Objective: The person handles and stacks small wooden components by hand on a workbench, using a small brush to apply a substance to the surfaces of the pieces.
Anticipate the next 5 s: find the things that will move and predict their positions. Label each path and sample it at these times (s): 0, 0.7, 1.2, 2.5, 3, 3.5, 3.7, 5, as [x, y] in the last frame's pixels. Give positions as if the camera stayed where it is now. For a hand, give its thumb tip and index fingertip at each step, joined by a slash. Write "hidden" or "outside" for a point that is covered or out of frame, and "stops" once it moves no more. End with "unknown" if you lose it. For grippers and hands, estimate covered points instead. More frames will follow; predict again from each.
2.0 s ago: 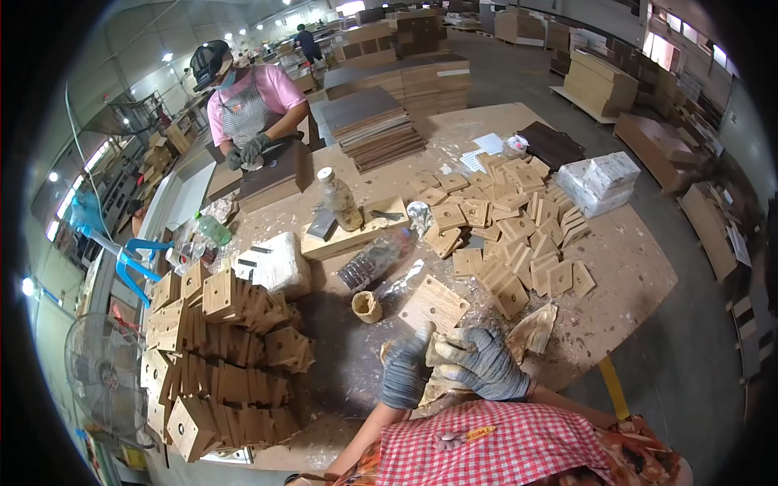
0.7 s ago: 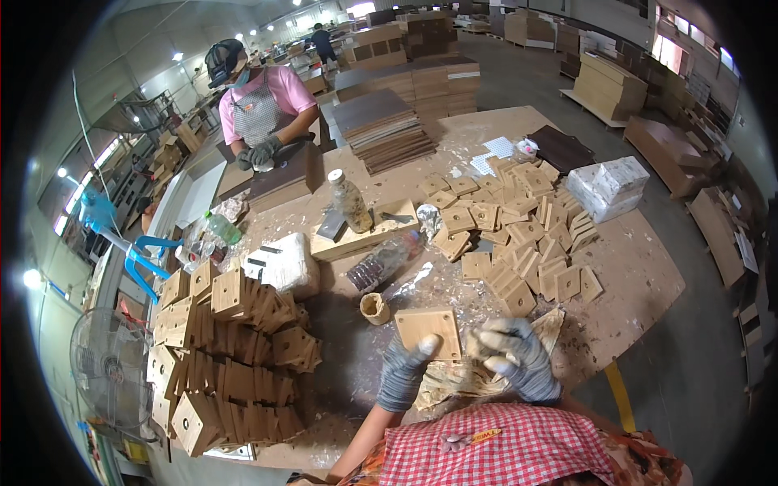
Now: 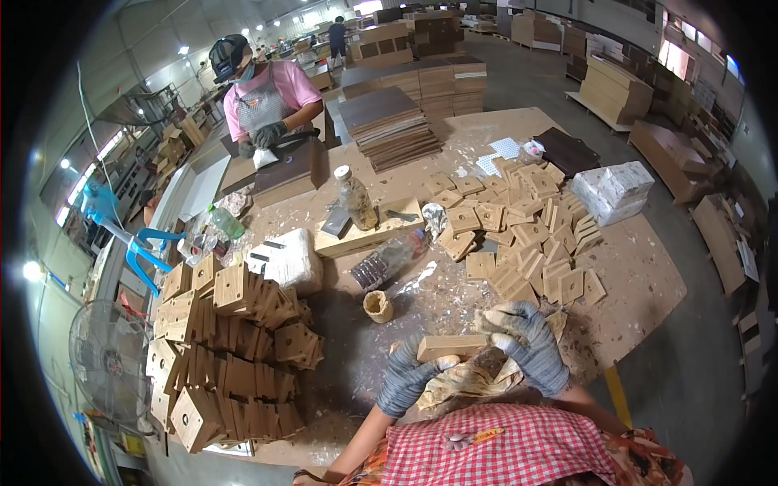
square wooden block with holes: [451, 347] [451, 351] [433, 334] [444, 352] [450, 346] [440, 337] [435, 332] [452, 343]
small stained cloth wad: [485, 322] [474, 323] [495, 317] [439, 335] [468, 302] [470, 339] [471, 354] [461, 330]
left hand: [449, 362]/[440, 343] [451, 361]/[446, 342] [435, 343]/[438, 330] [415, 330]/[453, 321] [424, 332]/[463, 328] [428, 338]/[435, 327] [415, 329]/[428, 323] [456, 350]/[455, 337]
right hand: [497, 341]/[493, 320] [486, 348]/[483, 317] [506, 329]/[504, 306] [452, 353]/[442, 333] [481, 318]/[476, 296] [482, 362]/[472, 340] [484, 371]/[474, 356] [467, 355]/[462, 331]

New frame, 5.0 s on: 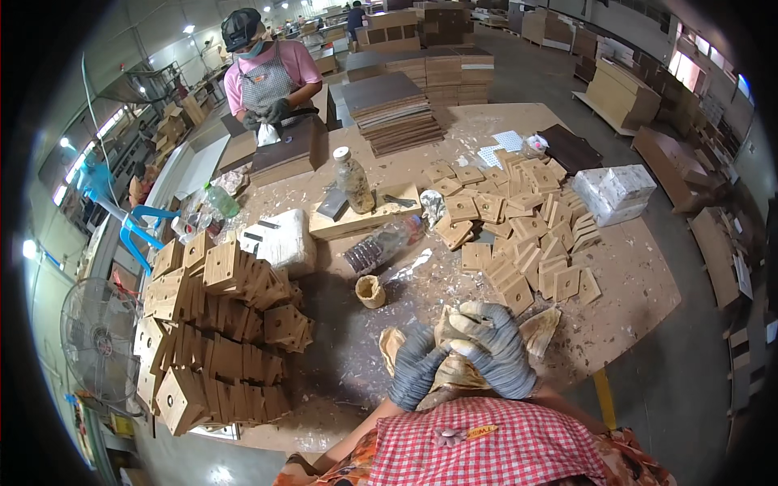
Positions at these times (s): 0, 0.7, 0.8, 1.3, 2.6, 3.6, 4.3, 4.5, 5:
square wooden block with holes: [445, 333] [458, 329] [456, 329] [314, 328] [279, 327] stops
square wooden block with holes: [518, 295] [518, 295] [518, 295] [518, 295] [520, 299] [490, 380] [500, 375] [504, 383] [519, 396]
small stained cloth wad: [456, 321] [494, 306] [490, 311] [488, 331] [498, 373] [503, 365] [497, 375] [508, 356] [511, 343]
left hand: [449, 340]/[449, 327] [446, 354]/[441, 327] [441, 352]/[437, 329] [297, 336]/[308, 330] [504, 312]/[504, 286] [477, 376]/[486, 363] [496, 380]/[490, 365] [505, 384]/[496, 362] [496, 389]/[487, 370]
right hand: [460, 347]/[456, 322] [500, 318]/[500, 300] [496, 328]/[496, 306] [492, 343]/[491, 328] [511, 385]/[505, 365] [519, 375]/[511, 364] [506, 393]/[499, 369] [512, 379]/[505, 354] [528, 356]/[514, 338]

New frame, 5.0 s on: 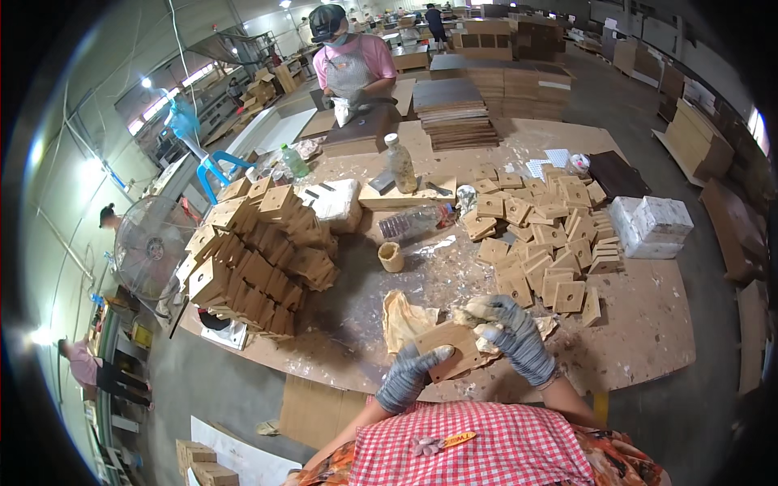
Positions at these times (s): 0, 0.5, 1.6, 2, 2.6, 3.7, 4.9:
square wooden block with holes: [447, 350] [394, 323] [371, 312] [368, 312] [368, 311] [367, 306] [370, 298]
small stained cloth wad: [469, 312] [435, 328] [418, 309] [405, 322] [407, 314] [406, 326] [428, 312]
left hand: [444, 350]/[450, 338] [378, 318]/[396, 311] [377, 327]/[383, 318] [367, 316]/[383, 314] [359, 313]/[376, 324] [376, 314]/[388, 321] [367, 312]/[388, 325]
right hand: [482, 329]/[475, 310] [445, 349]/[441, 325] [429, 325]/[428, 304] [412, 343]/[407, 319] [413, 336]/[409, 311] [412, 349]/[408, 327] [433, 330]/[434, 309]

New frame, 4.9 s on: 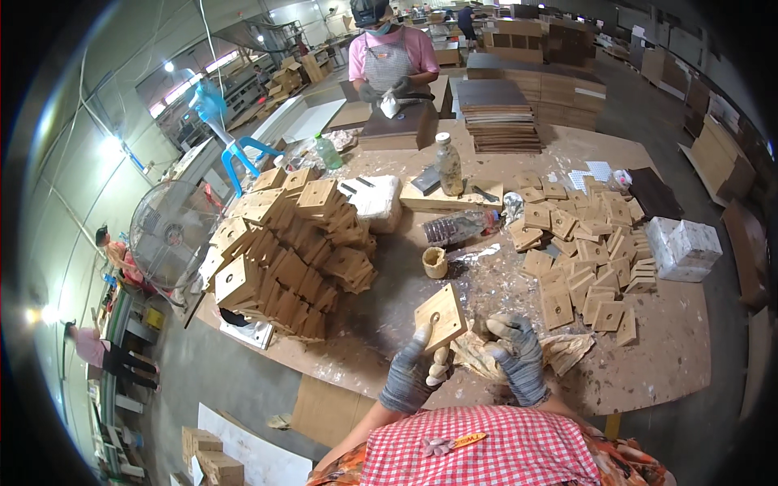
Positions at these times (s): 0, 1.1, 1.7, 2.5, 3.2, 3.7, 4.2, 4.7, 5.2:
square wooden block with holes: [439, 318] [442, 349] [440, 358] stops
small stained cloth wad: [484, 328] hidden [413, 348] [421, 346] [421, 344] [411, 331] [412, 328] [418, 321] [420, 327]
small wooden-handled brush: hidden hidden hidden [441, 259] [440, 262] [443, 262] [444, 289] [433, 323] [428, 312]
left hand: [422, 326]/[443, 341] [454, 364]/[426, 327] [429, 355]/[408, 330] [436, 350]/[410, 332] [436, 347]/[419, 334] [429, 340]/[406, 319] [430, 334]/[408, 313] [435, 334]/[419, 311] [432, 336]/[420, 313]
right hand: [488, 347]/[490, 326] [452, 340]/[447, 341] [443, 315]/[439, 313] [439, 259]/[443, 254] [440, 258]/[443, 256] [454, 259]/[452, 261] [458, 283]/[449, 285] [445, 328]/[445, 320] [444, 325]/[446, 317]

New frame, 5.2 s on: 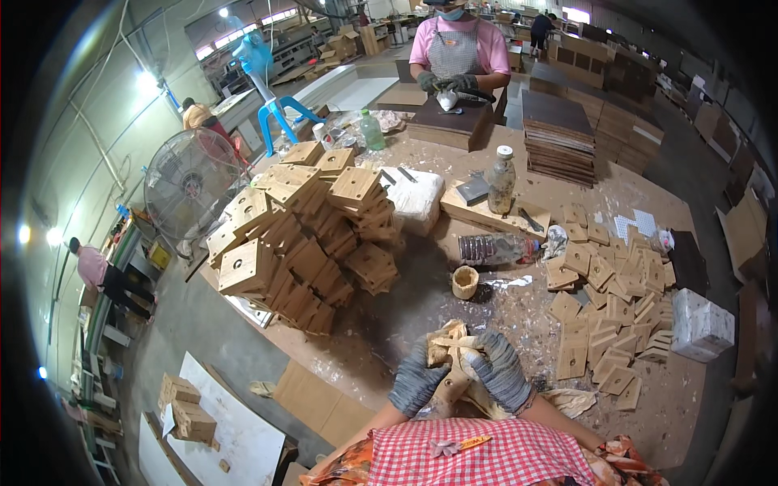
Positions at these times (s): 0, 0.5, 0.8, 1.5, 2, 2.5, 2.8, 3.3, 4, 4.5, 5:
square wooden block with holes: [451, 385] [451, 384] [452, 382] [453, 385] [455, 386] [455, 387] [456, 387] [451, 385] [443, 388] [465, 413] [453, 403]
small stained cloth wad: [438, 351] [438, 347] [441, 347] [444, 357] [450, 364] [451, 364] [452, 366] [437, 368] [437, 361] [482, 379] [531, 391]
small wooden-handled brush: [452, 343] [453, 353] [456, 347] [466, 355] [471, 351] [473, 358] [477, 361] [477, 295] hidden hidden hidden
left hand: [448, 363]/[441, 336] [447, 363]/[443, 340] [448, 363]/[443, 340] [449, 375]/[449, 350] [454, 381]/[455, 363] [454, 382]/[454, 361] [455, 385]/[455, 361] [445, 383]/[442, 365] [457, 375]/[451, 354] [484, 396]/[487, 373] [471, 379]/[469, 363]
right hand: [466, 361]/[469, 351] [468, 366]/[470, 355] [469, 364]/[471, 352] [472, 357]/[474, 350] [477, 352]/[478, 348] [483, 361]/[485, 352] [486, 362]/[491, 351] [484, 298]/[483, 296] [472, 359]/[465, 359] [499, 390]/[487, 381] [542, 393]/[531, 387]

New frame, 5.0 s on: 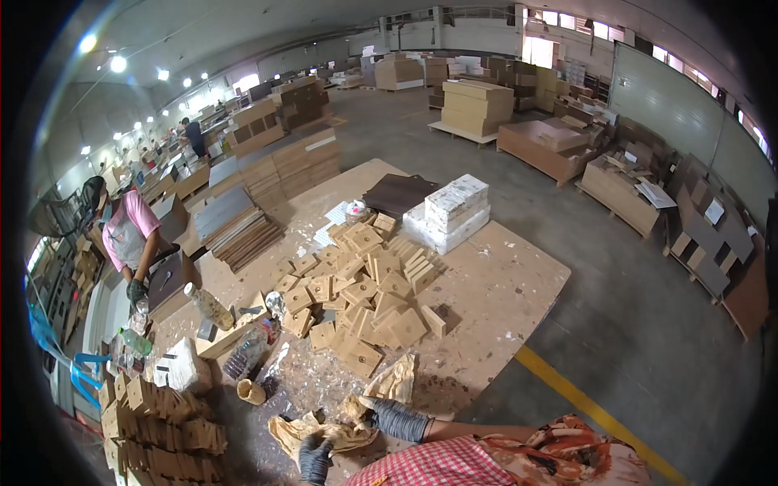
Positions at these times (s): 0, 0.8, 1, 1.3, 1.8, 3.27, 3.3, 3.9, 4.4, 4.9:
square wooden block with holes: [344, 464] [322, 449] [325, 452] [302, 460] [283, 450] [290, 433] [289, 433] [264, 425] [274, 415] [269, 422]
large stained cream rag: [346, 431] [341, 437] [339, 439] [327, 442] [273, 456] stops
small stained cloth wad: [355, 408] [374, 404] [397, 411] [359, 420] [302, 426] [288, 404] [286, 404] [301, 416] [288, 446] [302, 413]
left hand: [329, 441]/[319, 433] [324, 457]/[308, 447] [317, 454]/[310, 447] [292, 463]/[301, 458] [286, 461]/[288, 447] [290, 445]/[291, 429] [291, 445]/[291, 429] [256, 432]/[267, 419] [261, 423]/[278, 431] [254, 428]/[274, 428]
right hand: [362, 402]/[352, 406] [384, 400]/[375, 395] [411, 408]/[396, 405] [379, 421]/[364, 417] [310, 437]/[307, 421] [305, 415]/[297, 388] [303, 416]/[294, 391] [317, 433]/[304, 409] [311, 461]/[286, 442] [315, 435]/[299, 412]

